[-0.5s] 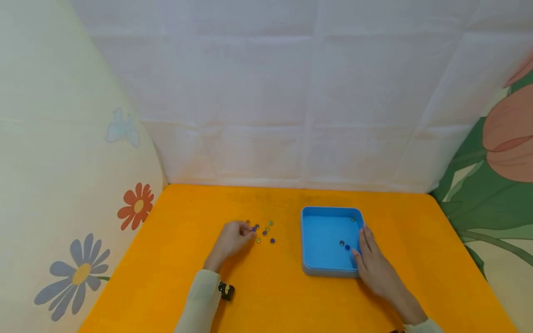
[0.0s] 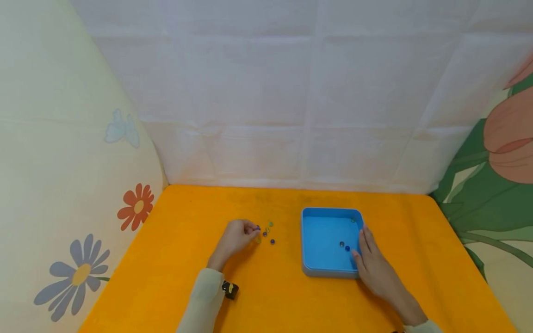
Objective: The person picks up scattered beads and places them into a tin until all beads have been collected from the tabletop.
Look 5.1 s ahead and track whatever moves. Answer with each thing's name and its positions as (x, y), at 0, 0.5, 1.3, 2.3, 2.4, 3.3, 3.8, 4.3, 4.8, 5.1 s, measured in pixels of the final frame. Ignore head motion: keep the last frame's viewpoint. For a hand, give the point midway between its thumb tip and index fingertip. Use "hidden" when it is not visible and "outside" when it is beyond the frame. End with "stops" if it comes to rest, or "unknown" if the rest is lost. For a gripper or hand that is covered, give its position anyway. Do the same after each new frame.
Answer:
dark blue glass bead: (258, 229) (268, 227) (282, 224) (296, 219) (298, 218) (315, 218) (324, 218) (333, 216) (340, 216) (343, 217)
left hand: (250, 232) (259, 230) (274, 226) (289, 221) (290, 220) (309, 221) (317, 219) (327, 217) (333, 217) (336, 218)

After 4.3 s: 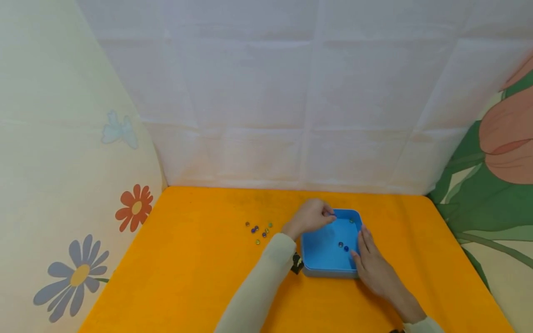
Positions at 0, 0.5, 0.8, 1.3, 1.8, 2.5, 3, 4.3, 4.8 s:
dark blue glass bead: (333, 216) (341, 214) (344, 216) (342, 217) (345, 222) (340, 224) stops
left hand: (326, 217) (332, 218) (335, 218) (335, 219) (336, 220) (336, 219) (323, 217) (259, 234) (247, 239)

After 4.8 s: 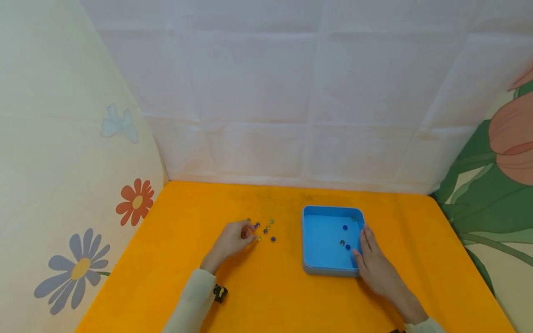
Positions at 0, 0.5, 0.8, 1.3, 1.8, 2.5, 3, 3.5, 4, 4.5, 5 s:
clear green glass bead: (259, 239) (259, 239) (259, 239) (258, 239) (259, 239) (259, 239) (258, 239) (262, 237) (269, 230) (276, 226) (281, 222)
left hand: (247, 236) (249, 240) (250, 240) (251, 242) (251, 242) (250, 242) (250, 241) (253, 239) (262, 232) (267, 228) (273, 224)

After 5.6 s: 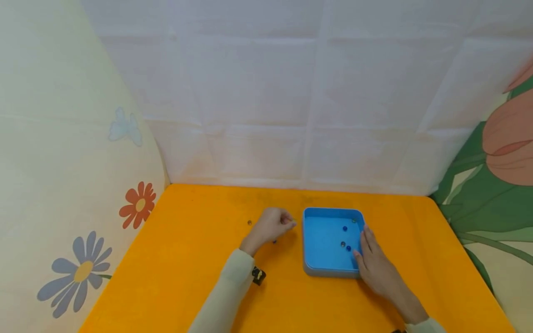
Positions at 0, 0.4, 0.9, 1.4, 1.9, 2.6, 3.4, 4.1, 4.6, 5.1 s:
clear green glass bead: (294, 223) (302, 221) (312, 216) (323, 214) (334, 216) (340, 214) (349, 212) (351, 213) (328, 237) (328, 237)
left hand: (286, 224) (294, 222) (302, 220) (313, 217) (321, 216) (330, 215) (337, 214) stops

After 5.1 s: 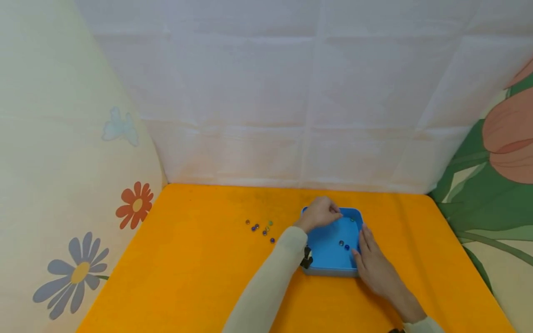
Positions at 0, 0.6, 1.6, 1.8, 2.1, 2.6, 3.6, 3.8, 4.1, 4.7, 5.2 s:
left hand: (333, 215) (324, 213) (257, 218) (248, 223) (245, 227) stops

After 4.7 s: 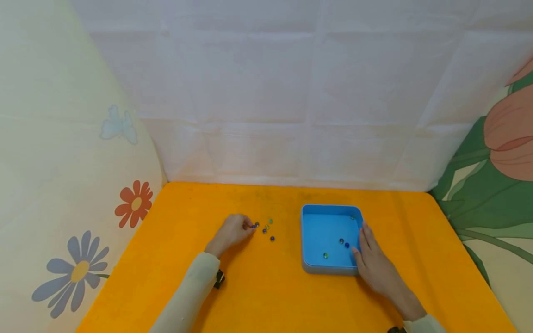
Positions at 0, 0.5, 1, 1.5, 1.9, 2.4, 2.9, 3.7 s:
dark blue glass bead: (253, 226) (254, 226) (254, 223) (258, 222) (261, 220) (270, 222) (277, 220) (290, 217)
left hand: (246, 230) (246, 230) (245, 228) (250, 225) (253, 224) (262, 225) (269, 223) (282, 219)

